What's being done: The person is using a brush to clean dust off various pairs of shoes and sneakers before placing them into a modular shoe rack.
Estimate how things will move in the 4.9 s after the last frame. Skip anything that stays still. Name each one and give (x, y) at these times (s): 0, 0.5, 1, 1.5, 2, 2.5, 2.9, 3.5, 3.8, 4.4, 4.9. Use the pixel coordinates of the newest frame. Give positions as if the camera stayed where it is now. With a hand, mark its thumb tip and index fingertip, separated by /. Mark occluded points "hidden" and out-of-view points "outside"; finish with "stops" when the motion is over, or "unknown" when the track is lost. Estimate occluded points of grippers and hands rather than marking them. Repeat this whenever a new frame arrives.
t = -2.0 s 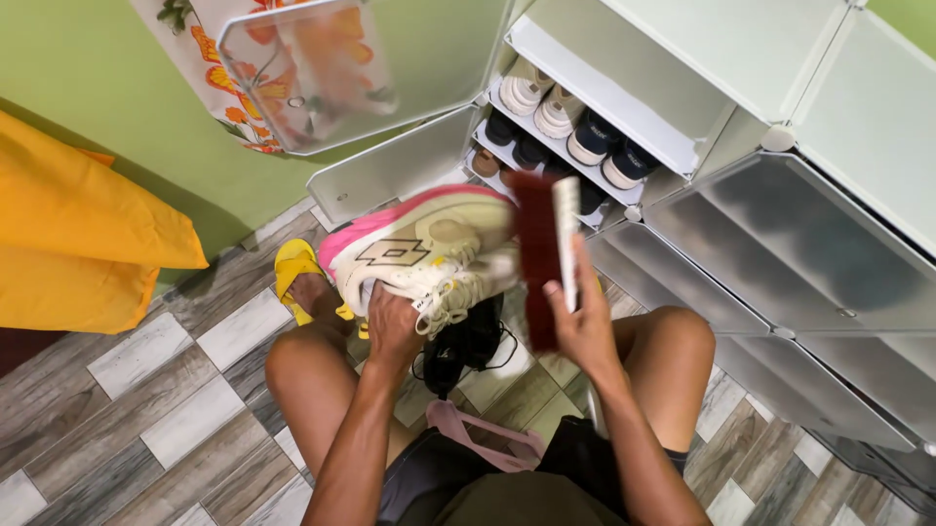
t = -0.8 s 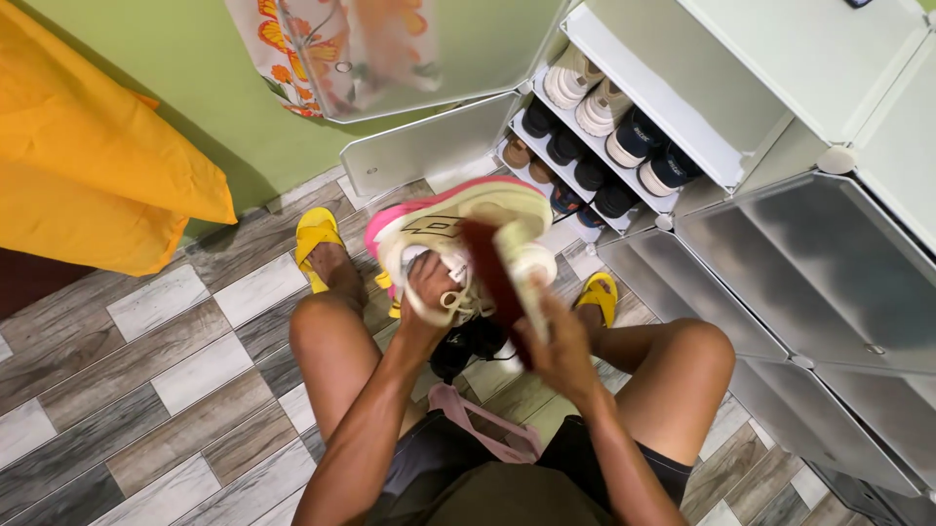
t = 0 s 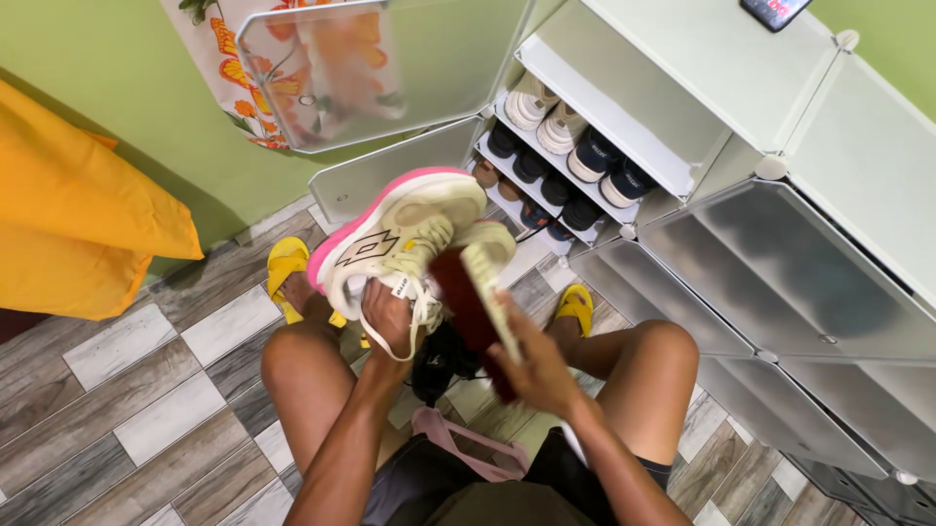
pair of cream and pink sneakers: (411, 253) (411, 254) (410, 254) (433, 257) (428, 259) (439, 264) (425, 259) (432, 239) (414, 222) (397, 228) (438, 244)
red-bristled brush with white handle: (480, 319) (479, 308) (473, 312) (458, 319) (518, 284) (513, 292) (592, 255) (569, 235) (470, 337) (461, 346) (578, 185)
left hand: (425, 295)/(417, 272) (431, 297)/(421, 275) (432, 303)/(421, 278) (438, 307)/(437, 282) (437, 305)/(438, 281) (450, 308)/(449, 283) (437, 300)/(428, 269) (405, 275)/(394, 260) (398, 263)/(390, 253) (386, 270)/(377, 258) (414, 266)/(409, 254)
right hand: (494, 346)/(504, 290) (495, 343)/(513, 286) (484, 356)/(512, 296) (474, 368)/(482, 330) (510, 325)/(524, 312) (525, 309)/(510, 316) (553, 290)/(581, 280) (528, 305)/(572, 272) (459, 354)/(483, 330) (451, 371)/(466, 354) (558, 210)/(583, 195)

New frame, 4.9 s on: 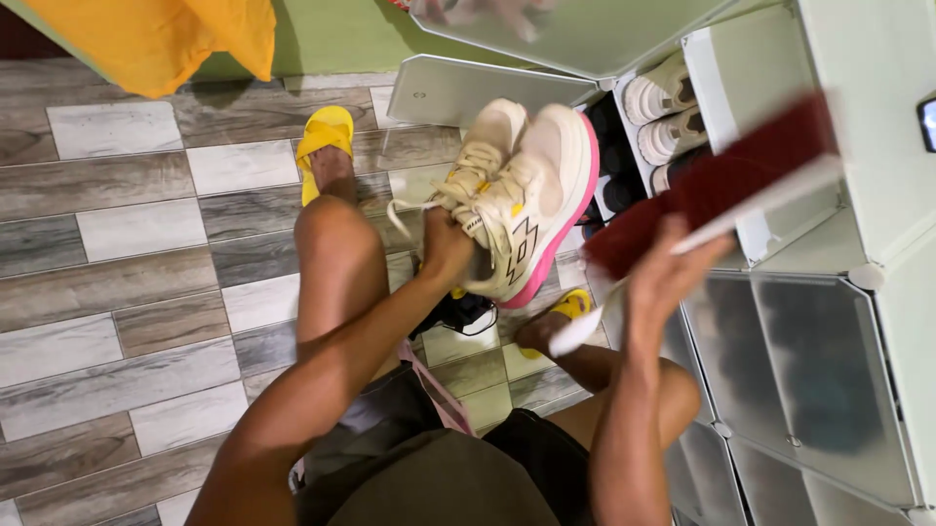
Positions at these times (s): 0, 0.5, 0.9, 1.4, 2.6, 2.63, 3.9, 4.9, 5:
pair of cream and pink sneakers: (519, 197) (467, 146) (461, 134) (491, 169) (493, 266) (494, 269) (504, 278) (511, 242) (502, 237)
red-bristled brush with white handle: (702, 205) (581, 280) (527, 263) (580, 256) (547, 227) (533, 230) (600, 211) (624, 249) (584, 236)
left hand: (486, 208)/(484, 194) (437, 175)/(437, 157) (441, 174)/(436, 157) (490, 236)/(494, 205) (532, 298)/(542, 281) (532, 299)/(538, 285) (519, 311)/(512, 310) (510, 271)/(515, 264) (514, 270)/(515, 263)
right hand: (670, 219)/(697, 216) (574, 307)/(597, 280) (523, 287)/(560, 250) (581, 267)/(629, 229) (582, 247)/(561, 207) (574, 244)/(548, 204) (631, 229)/(584, 189) (621, 280)/(638, 235) (576, 271)/(593, 247)

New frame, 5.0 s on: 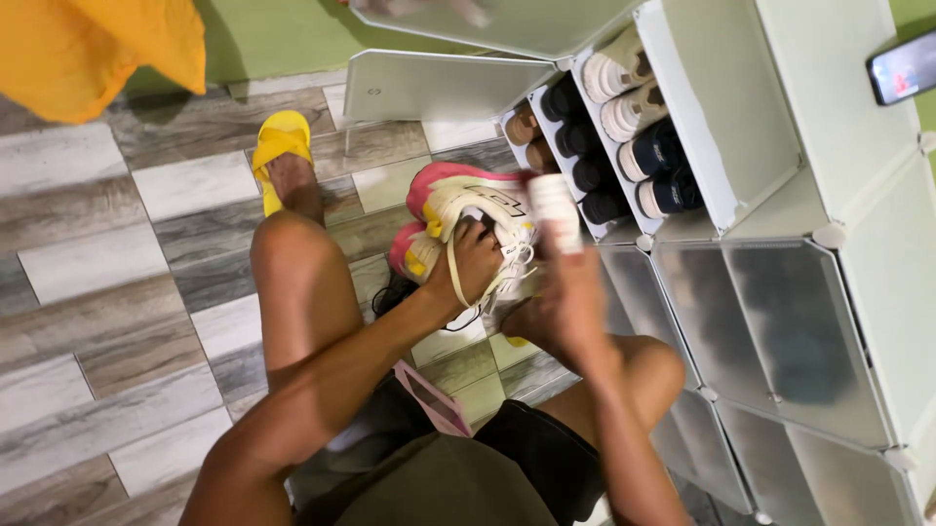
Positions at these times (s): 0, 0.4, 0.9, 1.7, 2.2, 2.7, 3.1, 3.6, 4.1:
pair of cream and pink sneakers: (475, 234) (500, 207) (483, 200) (502, 186) (659, 101) (688, 103) (719, 102) (702, 84) (693, 89)
red-bristled brush with white handle: (556, 226) (660, 221) (576, 249) (728, 239) (769, 230) (813, 225) (814, 221) (803, 224) (788, 223)
left hand: (490, 267)/(491, 260) (491, 254)/(495, 232) (480, 244)/(489, 218) (483, 208)/(487, 184) (640, 109)/(643, 97) (729, 98)/(733, 63) (678, 180)/(713, 63) (698, 128)/(706, 26) (698, 139)/(694, 42)
right hand: (552, 263)/(566, 236) (630, 255)/(660, 216) (585, 284)/(600, 228) (701, 254)/(776, 256) (728, 248)/(804, 260) (773, 238)/(835, 252) (775, 235)/(841, 247) (764, 238)/(832, 248) (744, 243)/(823, 250)

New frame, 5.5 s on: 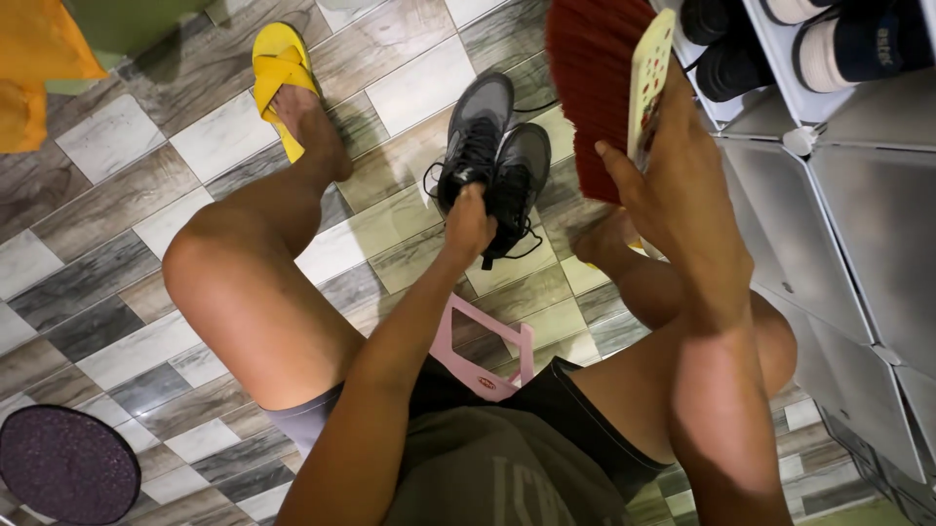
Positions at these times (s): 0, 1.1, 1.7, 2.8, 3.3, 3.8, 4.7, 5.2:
red-bristled brush with white handle: (614, 95) (644, 112) (698, 137) (700, 146) (662, 200) (532, 294) (556, 207) (422, 271)
pair of black and gray sneakers: (493, 164) (543, 176) (551, 195) (519, 155) (382, 258) (288, 294) (259, 419) (336, 400)
left hand: (496, 220)/(483, 188) (536, 244)/(544, 237) (505, 240)/(502, 237) (476, 166)/(473, 166) (345, 187)/(349, 165) (332, 208)/(333, 183) (407, 273)/(415, 264) (445, 270)/(447, 261)
right hand: (602, 148)/(663, 45) (643, 152)/(723, 59) (688, 177)/(764, 120) (707, 108)/(770, 62) (666, 178)/(727, 111) (532, 310)/(576, 252) (562, 241)/(571, 211) (433, 271)/(395, 209)

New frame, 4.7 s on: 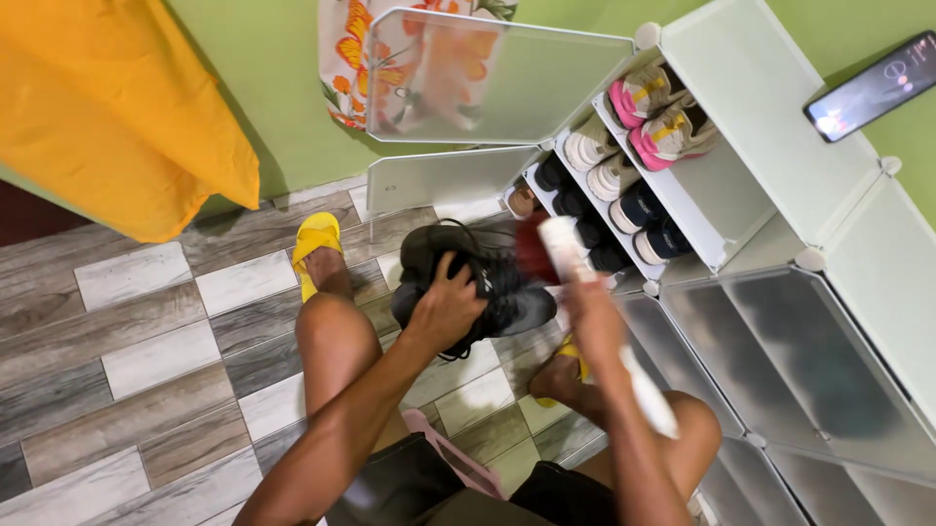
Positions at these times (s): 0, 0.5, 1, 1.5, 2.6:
red-bristled brush with white handle: (570, 270) (517, 274) (508, 335) (554, 329) (569, 325)
pair of black and gray sneakers: (475, 285) (483, 315) (469, 262) (464, 264) (486, 264)
left hand: (475, 305)/(477, 304) (486, 320)/(486, 318) (463, 286)/(466, 281) (438, 273)/(441, 270) (448, 282)/(461, 276)
right hand: (576, 285)/(575, 278) (523, 274)/(515, 236) (511, 348)/(532, 302) (548, 329)/(575, 322) (562, 338)/(579, 316)

